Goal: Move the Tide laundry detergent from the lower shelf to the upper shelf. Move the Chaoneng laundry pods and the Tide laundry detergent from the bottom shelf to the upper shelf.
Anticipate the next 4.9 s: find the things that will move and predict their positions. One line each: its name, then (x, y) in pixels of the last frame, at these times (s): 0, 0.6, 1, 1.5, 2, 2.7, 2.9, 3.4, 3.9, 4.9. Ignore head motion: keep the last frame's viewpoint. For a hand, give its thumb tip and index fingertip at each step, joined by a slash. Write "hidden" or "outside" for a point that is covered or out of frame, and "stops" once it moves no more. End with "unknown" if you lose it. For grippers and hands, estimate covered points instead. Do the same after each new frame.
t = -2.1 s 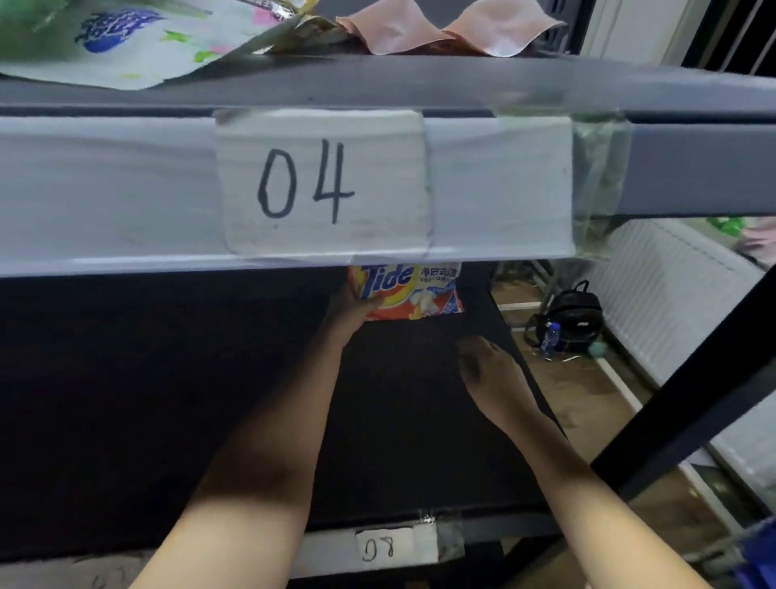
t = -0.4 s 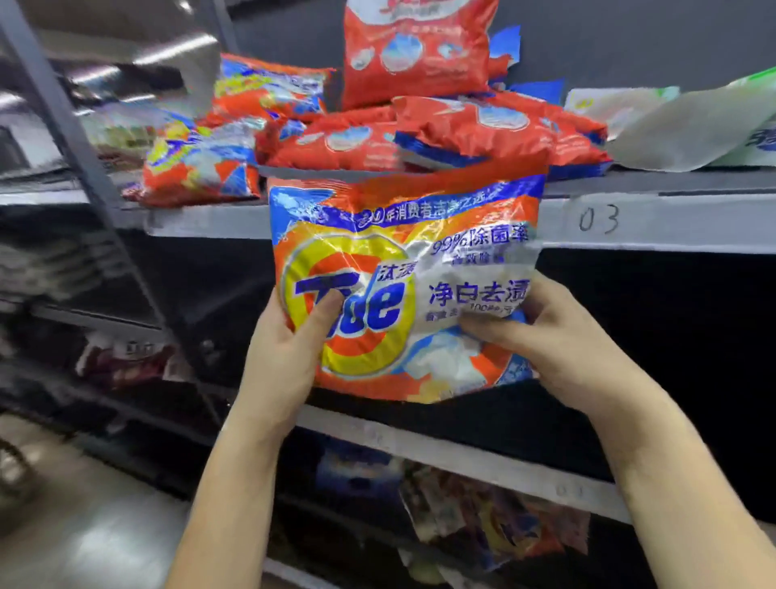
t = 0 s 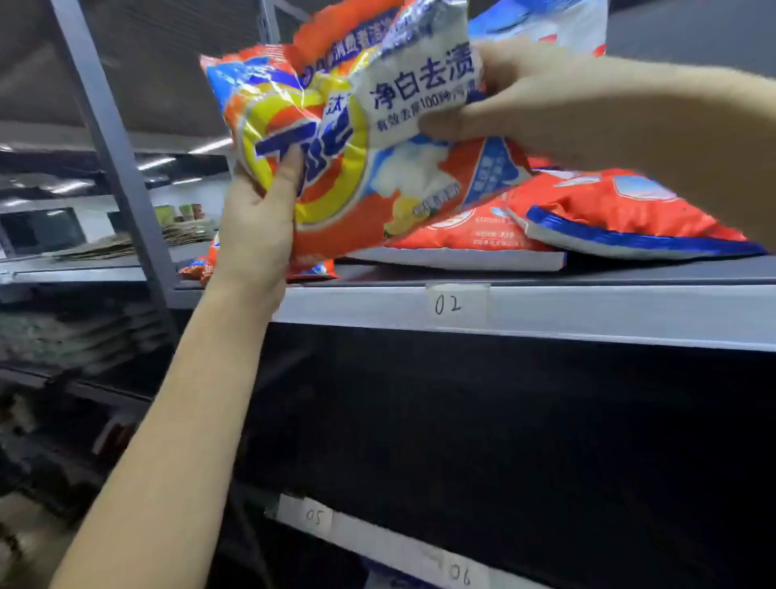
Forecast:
orange Tide detergent bag: (449, 272) (360, 197) (332, 175) (296, 177) stops

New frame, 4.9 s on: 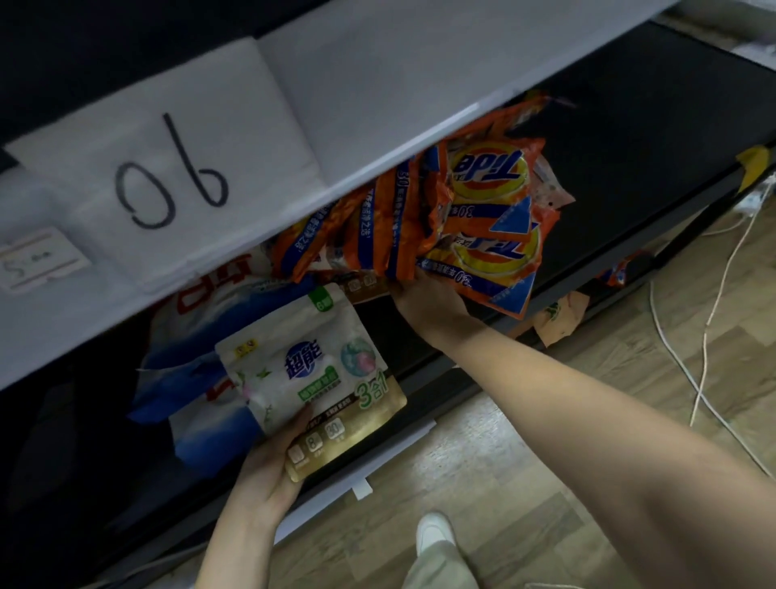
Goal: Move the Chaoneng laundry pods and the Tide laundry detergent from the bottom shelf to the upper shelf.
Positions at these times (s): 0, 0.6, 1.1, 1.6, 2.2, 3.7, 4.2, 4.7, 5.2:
white and gold Chaoneng pods pouch: hidden (307, 396) (296, 417) (296, 417) (313, 458) hidden hidden hidden hidden
white and gold Chaoneng pods pouch: (364, 285) (352, 282) (390, 326) (390, 322) (439, 385) hidden hidden hidden hidden

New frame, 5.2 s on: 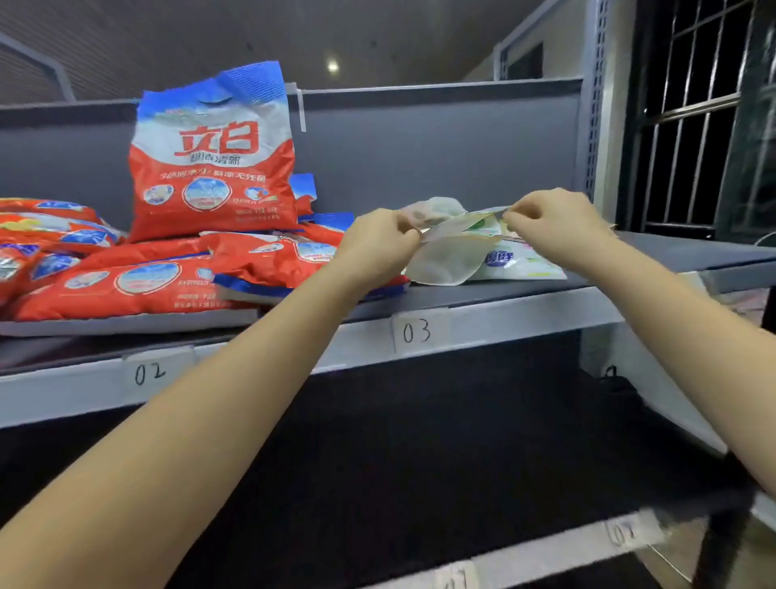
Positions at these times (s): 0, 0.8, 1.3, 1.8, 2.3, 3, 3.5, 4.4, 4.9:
white and gold Chaoneng pods pouch: (467, 223) hidden hidden hidden hidden hidden hidden (249, 271) hidden
left hand: (407, 233)/(417, 242) outside outside outside outside outside outside outside outside
right hand: (518, 212)/(510, 226) outside outside outside outside outside outside (40, 447)/(66, 457) (33, 146)/(41, 160)

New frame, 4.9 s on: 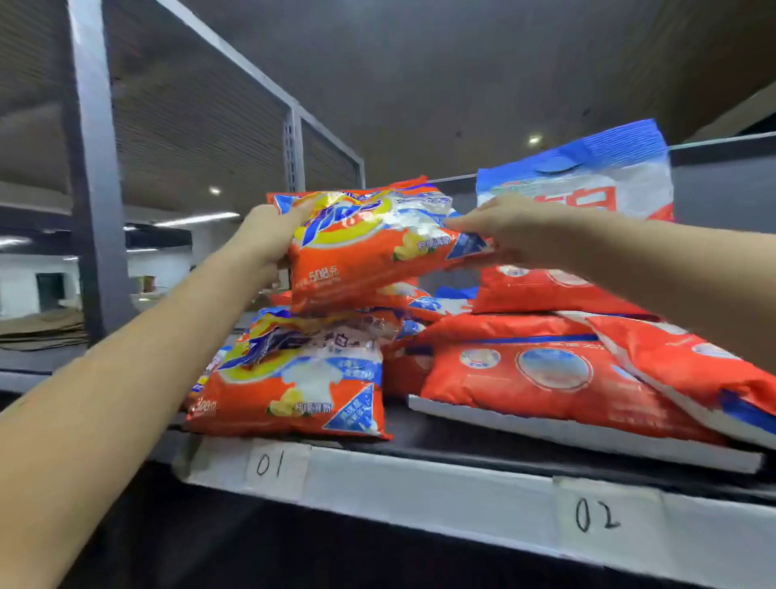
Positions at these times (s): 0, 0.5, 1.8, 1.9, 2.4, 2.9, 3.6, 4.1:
orange Tide detergent bag: (370, 243) (378, 262) hidden hidden hidden hidden hidden hidden
left hand: (320, 201)/(319, 219) (332, 246)/(322, 249) outside outside outside outside outside outside
right hand: (447, 219)/(441, 232) (429, 255)/(437, 266) outside outside outside outside outside outside

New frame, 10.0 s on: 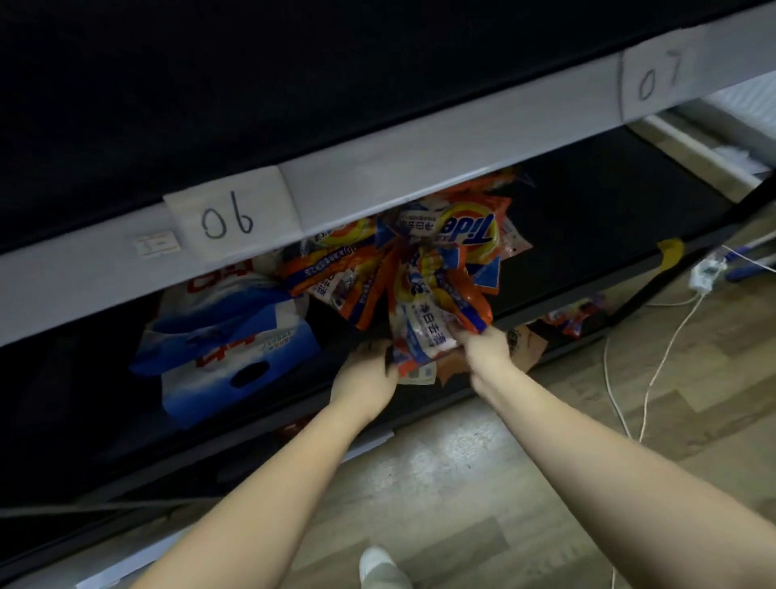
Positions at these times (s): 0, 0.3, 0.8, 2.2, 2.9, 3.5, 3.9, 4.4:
orange Tide detergent bag: (436, 304) (505, 409) hidden hidden hidden hidden hidden hidden
left hand: (393, 355)/(392, 337) (430, 366)/(406, 339) unknown
right hand: (446, 324)/(448, 318) (529, 424)/(520, 409) unknown

